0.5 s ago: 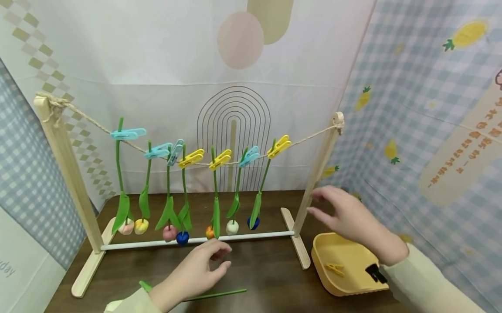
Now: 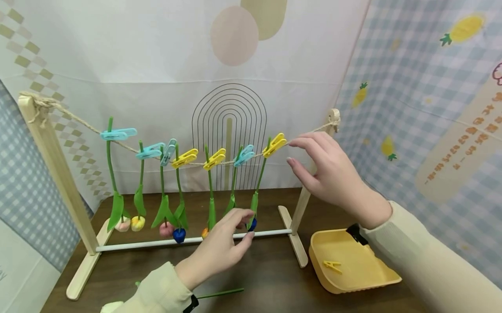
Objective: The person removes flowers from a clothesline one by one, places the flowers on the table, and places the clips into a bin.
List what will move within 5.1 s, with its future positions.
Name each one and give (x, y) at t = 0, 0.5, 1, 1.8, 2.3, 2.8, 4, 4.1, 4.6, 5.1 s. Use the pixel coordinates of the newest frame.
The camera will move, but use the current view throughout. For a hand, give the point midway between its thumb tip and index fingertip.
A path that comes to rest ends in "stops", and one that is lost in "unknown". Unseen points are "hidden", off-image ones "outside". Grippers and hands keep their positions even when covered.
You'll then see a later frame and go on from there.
blue tulip: (256, 191) (256, 191) (256, 191) (265, 210) (263, 209) (263, 208) (253, 233) (253, 236) (247, 240) (238, 248)
yellow clothespin: (275, 145) (275, 145) (273, 148) (275, 152) (278, 155) (278, 156) (292, 167) (291, 171) (289, 188) (288, 201)
left hand: (257, 224) (260, 198) (266, 189) (268, 193) (269, 193) (269, 195) (264, 222) (264, 225) (258, 228) (252, 235)
right hand: (291, 153) (277, 147) (276, 149) (278, 145) (277, 149) (284, 155) (296, 170) (297, 174) (293, 189) (289, 203)

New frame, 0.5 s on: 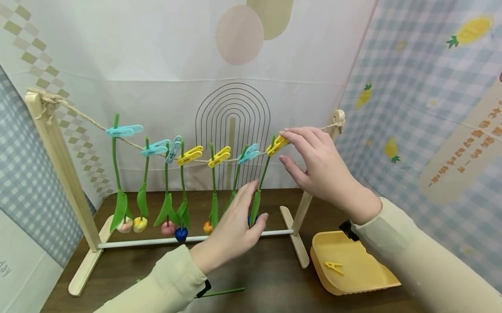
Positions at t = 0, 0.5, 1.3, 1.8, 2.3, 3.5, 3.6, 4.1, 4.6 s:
blue tulip: (259, 191) (259, 191) (268, 209) (267, 208) (267, 207) (256, 232) (256, 235) (249, 239) (241, 246)
yellow clothespin: (276, 145) (277, 148) (279, 151) (281, 154) (281, 155) (295, 167) (295, 171) (292, 187) (291, 200)
left hand: (264, 197) (270, 188) (271, 192) (273, 192) (273, 194) (267, 221) (267, 224) (261, 227) (255, 233)
right hand: (282, 146) (281, 148) (284, 144) (282, 148) (289, 154) (301, 169) (301, 174) (297, 189) (292, 203)

